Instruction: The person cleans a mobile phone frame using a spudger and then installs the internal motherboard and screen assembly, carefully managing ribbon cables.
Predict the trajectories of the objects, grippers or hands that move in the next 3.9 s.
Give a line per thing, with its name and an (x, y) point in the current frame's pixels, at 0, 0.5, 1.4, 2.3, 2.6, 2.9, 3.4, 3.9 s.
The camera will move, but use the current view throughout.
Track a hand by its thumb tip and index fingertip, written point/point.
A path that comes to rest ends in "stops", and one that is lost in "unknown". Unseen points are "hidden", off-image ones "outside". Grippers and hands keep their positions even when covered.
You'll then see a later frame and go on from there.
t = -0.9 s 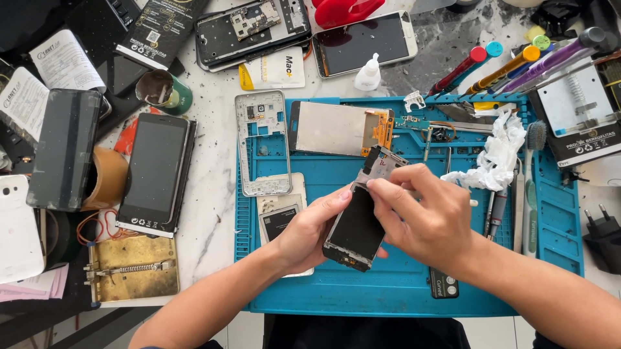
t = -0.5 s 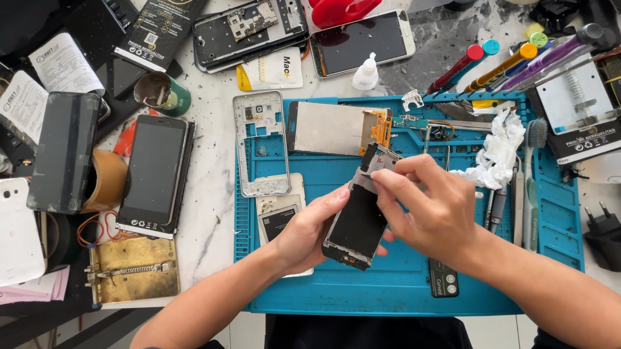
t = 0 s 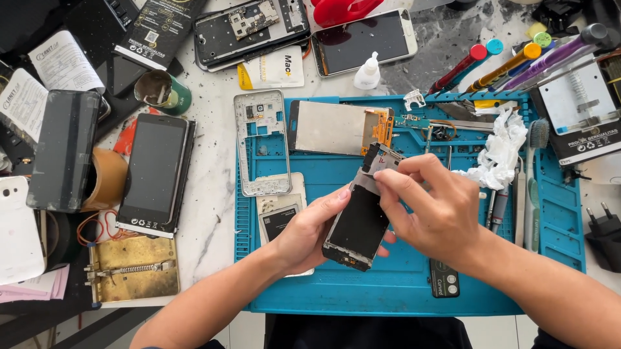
left hand: (350, 200)/(382, 182) (350, 201)/(383, 184) (350, 199)/(382, 182) (344, 191)/(385, 185) (342, 192)/(382, 193) (345, 194)/(383, 198) (327, 178)/(380, 190) (328, 185)/(383, 198)
right hand: (388, 180)/(383, 178) (387, 181)/(382, 181) (386, 183)/(381, 181) (388, 180)/(381, 179) (384, 179)/(379, 179) (381, 183)/(371, 181) (375, 188)/(366, 186) (370, 186)/(366, 183)

